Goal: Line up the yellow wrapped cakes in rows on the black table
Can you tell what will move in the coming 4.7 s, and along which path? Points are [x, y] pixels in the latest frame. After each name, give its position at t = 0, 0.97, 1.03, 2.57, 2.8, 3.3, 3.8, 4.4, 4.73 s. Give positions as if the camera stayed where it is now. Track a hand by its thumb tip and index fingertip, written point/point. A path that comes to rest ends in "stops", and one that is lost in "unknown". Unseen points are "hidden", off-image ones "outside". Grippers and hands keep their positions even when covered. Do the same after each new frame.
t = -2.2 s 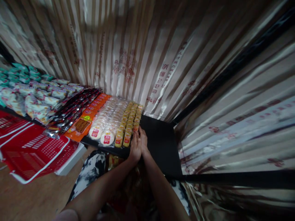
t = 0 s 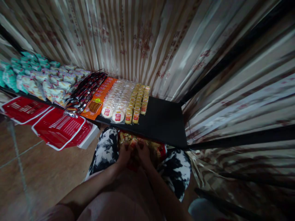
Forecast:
yellow wrapped cake: [134, 143] [146, 123] [146, 121] [144, 112] stops
yellow wrapped cake: hidden hidden hidden hidden hidden hidden hidden [133, 143] [139, 137]
left hand: [131, 146]/[130, 146] [141, 134]/[142, 128] [143, 132]/[144, 126] unknown
right hand: [137, 144]/[138, 140] [147, 127]/[148, 121] [147, 124]/[149, 119] [147, 118]/[146, 115] [148, 127]/[148, 124] [129, 145]/[127, 140] [130, 141]/[127, 141] [136, 146]/[133, 139] [142, 141]/[140, 136]

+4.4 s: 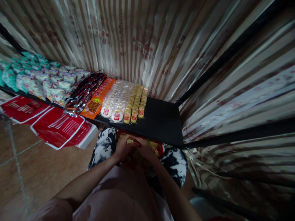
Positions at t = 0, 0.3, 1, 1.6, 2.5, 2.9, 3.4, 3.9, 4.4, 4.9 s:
yellow wrapped cake: [131, 142] [137, 135] [142, 116] stops
yellow wrapped cake: hidden hidden hidden hidden hidden hidden [133, 144] [137, 140] [138, 133] [142, 121]
left hand: [130, 143]/[133, 138] [135, 138]/[134, 128] [142, 127]/[144, 119] [141, 129]/[143, 120] [124, 157]/[124, 155] [126, 155]/[128, 148] [129, 144]/[135, 143] [132, 139]/[134, 136] [135, 137]/[131, 133] [135, 134]/[135, 128]
right hand: [134, 145]/[131, 138] [140, 140]/[138, 135] [143, 117]/[144, 115] [143, 120]/[144, 116] [124, 160]/[123, 160] [130, 155]/[128, 153] [136, 147]/[134, 146] [139, 142]/[138, 139] [141, 136]/[143, 132] [144, 122]/[146, 117]

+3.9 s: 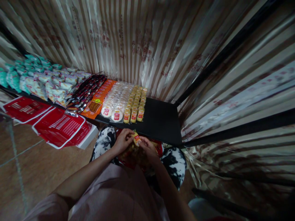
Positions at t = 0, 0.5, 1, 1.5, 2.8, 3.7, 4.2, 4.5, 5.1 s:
yellow wrapped cake: [136, 139] [137, 132] [142, 121] [140, 119] stops
left hand: [132, 138]/[134, 135] [135, 136]/[131, 132] [134, 133]/[135, 127] [135, 130]/[138, 125] [137, 123]/[137, 117] [131, 128]/[131, 120] [129, 123]/[129, 115] stops
right hand: [138, 141]/[137, 138] [140, 135]/[142, 131] [144, 122]/[145, 117] [144, 118]/[144, 113] [141, 120]/[144, 113] [140, 120]/[144, 113] [139, 120]/[144, 113] [139, 120]/[144, 113] [144, 114]/[147, 108]

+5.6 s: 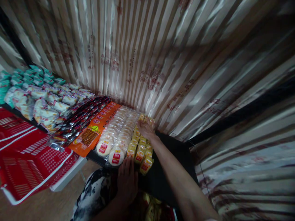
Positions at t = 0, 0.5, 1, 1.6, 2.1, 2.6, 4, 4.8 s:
yellow wrapped cake: [146, 166] [146, 166] [147, 167] [146, 162] [147, 160] [147, 158] [146, 154] [148, 152]
left hand: [133, 171]/[133, 158] [134, 170]/[133, 157] [134, 171]/[134, 159] [142, 184]/[148, 173] [146, 180]/[151, 168] [146, 177]/[150, 165] [147, 175]/[148, 162] [150, 174]/[150, 160]
right hand: [137, 122]/[137, 123] [140, 122]/[138, 121] [155, 161]/[158, 154] [150, 162]/[149, 153] [157, 145]/[153, 138] [158, 142]/[154, 136] [158, 132]/[152, 127] [157, 122]/[152, 119]

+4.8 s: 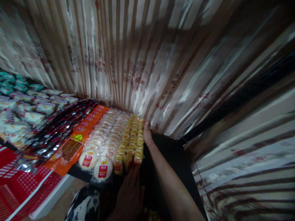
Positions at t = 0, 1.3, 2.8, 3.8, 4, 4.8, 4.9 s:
left hand: [141, 184]/[141, 168] [141, 186]/[140, 168] [128, 168]/[126, 154] [126, 169]/[129, 158] [127, 170]/[129, 156] [116, 175]/[111, 162] [117, 172]/[115, 159]
right hand: [147, 122]/[142, 119] [154, 129]/[150, 124] [139, 164]/[142, 153] stops

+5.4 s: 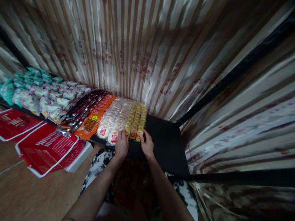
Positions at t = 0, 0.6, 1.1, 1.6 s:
left hand: [127, 136]/[126, 130] [126, 138]/[125, 129] [133, 178]/[136, 174] [135, 189]/[138, 177]
right hand: [141, 135]/[143, 130] [140, 135]/[143, 129] [140, 158]/[137, 157] unknown

